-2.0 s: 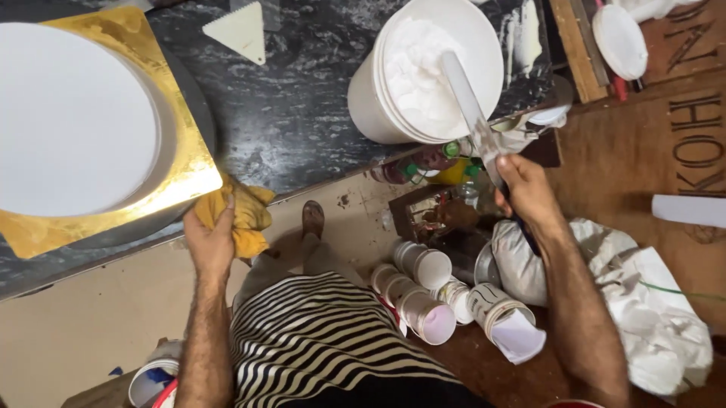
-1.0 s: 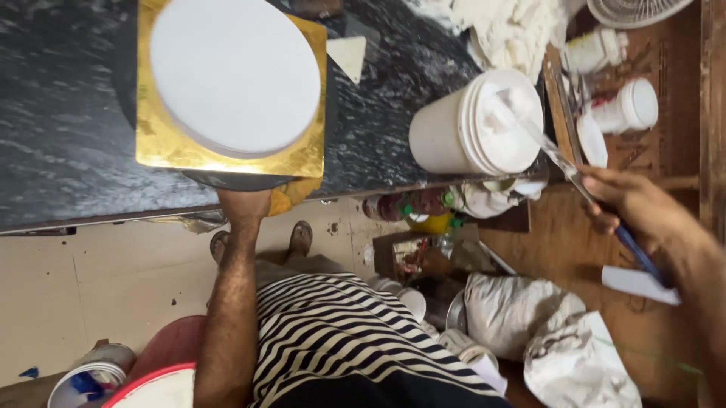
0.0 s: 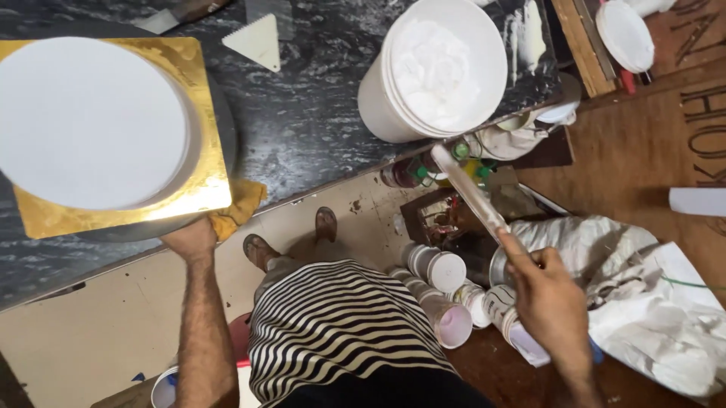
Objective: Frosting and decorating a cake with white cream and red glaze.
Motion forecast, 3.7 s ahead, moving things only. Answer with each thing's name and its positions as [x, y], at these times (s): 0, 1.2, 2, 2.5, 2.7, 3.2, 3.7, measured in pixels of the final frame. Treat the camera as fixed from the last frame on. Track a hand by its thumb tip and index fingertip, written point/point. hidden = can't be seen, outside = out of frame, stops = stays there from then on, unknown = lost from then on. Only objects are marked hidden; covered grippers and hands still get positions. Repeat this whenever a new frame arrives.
blue-handled palette knife: [499, 230] [369, 212] [346, 232] [341, 176] [322, 124] [328, 108] [328, 108]
yellow cloth: [238, 206] [357, 201] [320, 205] [106, 245] [116, 248] [145, 256] [171, 263]
large red bucket lid: hidden hidden hidden [545, 315] [545, 315] [545, 315] [494, 358]
left hand: [196, 195]/[174, 191] [360, 192]/[353, 176] [328, 210]/[320, 193] [99, 233]/[66, 223] [105, 233]/[62, 213] [110, 244]/[68, 226] [268, 223]/[240, 199]
right hand: [516, 268]/[501, 231] [373, 242]/[377, 234] [362, 248]/[362, 230] [374, 213]/[372, 188] [336, 179]/[342, 141] [380, 288]/[381, 280] [410, 332]/[408, 331]

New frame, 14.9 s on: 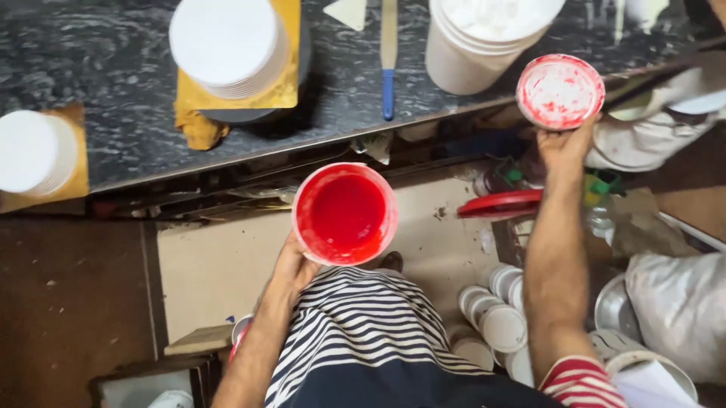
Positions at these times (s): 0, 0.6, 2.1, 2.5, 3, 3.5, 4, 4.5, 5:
blue-handled palette knife: [389, 48] [389, 48] [389, 48] [389, 47] [369, 25] [301, 24] [282, 14] [269, 7] [260, 9]
small white tub of red glaze: [345, 214] [179, 208] [138, 144] [56, 75] outside [166, 4] [168, 5] [166, 3] outside
small white lid with red stains: [560, 92] hidden hidden [471, 46] stops
left hand: [316, 246]/[317, 212] [174, 253]/[158, 221] [107, 157]/[102, 157] [60, 101]/[22, 101] [104, 1]/outside outside outside outside outside
right hand: [603, 112]/[577, 99] [386, 116]/[392, 99] [367, 123]/[373, 112] [389, 95]/[397, 66] [369, 69]/[372, 61] [315, 51]/[305, 22] [304, 46]/[290, 16] [292, 39]/[279, 11] [281, 38]/[266, 8]

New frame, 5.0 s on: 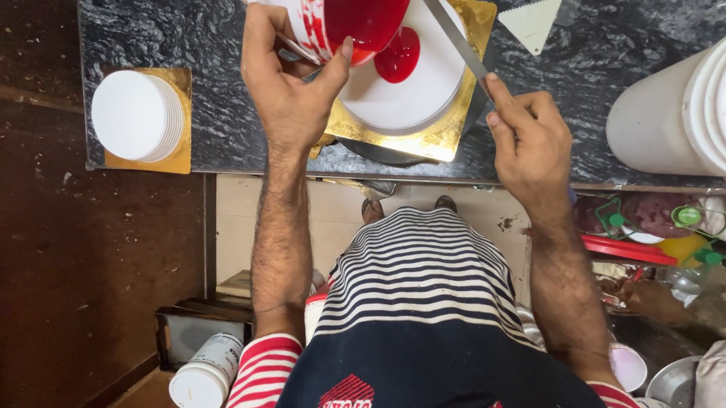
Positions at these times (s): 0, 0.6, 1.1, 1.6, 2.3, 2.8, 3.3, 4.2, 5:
blue-handled palette knife: [480, 75] [447, 97] [433, 91] [432, 106] [403, 91] [432, 100] [452, 106] [450, 114] [455, 108]
small white tub of red glaze: [344, 20] [306, 10] [228, 8] [234, 13] [247, 36] stops
dark grey cake turntable: [405, 88] [405, 88] [405, 88] [405, 88] [405, 88] [404, 72] stops
left hand: [346, 42]/[305, 34] [277, 5]/outside [215, 43]/[215, 37] [220, 18]/[184, 34] [210, 63]/[235, 46] [338, 155]/[330, 116] [360, 172]/[350, 139] [349, 161]/[337, 132] [359, 164]/[347, 140]
right hand: [492, 117]/[491, 80] [466, 137]/[460, 103] [460, 148]/[455, 112] [453, 163]/[455, 130] [429, 169]/[431, 136] [453, 152]/[449, 112] [464, 137]/[458, 104] [459, 144]/[458, 112] [462, 145]/[461, 113]

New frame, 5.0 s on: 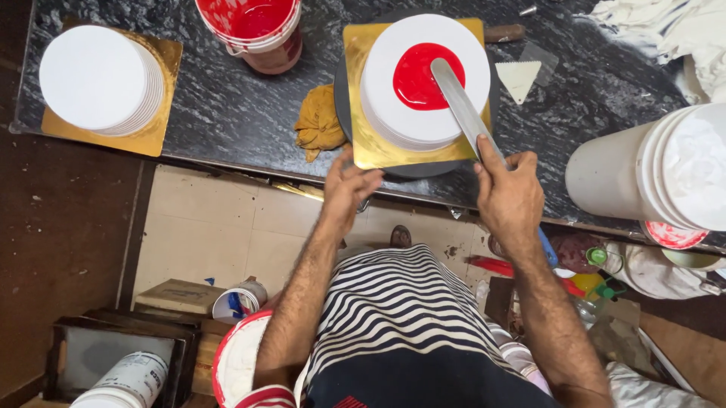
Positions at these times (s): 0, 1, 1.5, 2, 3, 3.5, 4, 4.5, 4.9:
blue-handled palette knife: [479, 136] [462, 145] stops
left hand: [366, 175]/[352, 151] [399, 216]/[398, 180] [383, 192]/[364, 159] [371, 193]/[358, 158] [389, 190]/[369, 160] [371, 182]/[348, 149] [381, 203]/[370, 164] [396, 222]/[400, 178] [379, 183]/[353, 148]
right hand: [475, 170]/[478, 142] [465, 179]/[468, 151] [463, 179]/[467, 149] [461, 178]/[465, 149] [461, 177]/[466, 147] [459, 177]/[463, 147] [462, 178]/[468, 148] [461, 178]/[466, 148] [458, 180]/[463, 150]

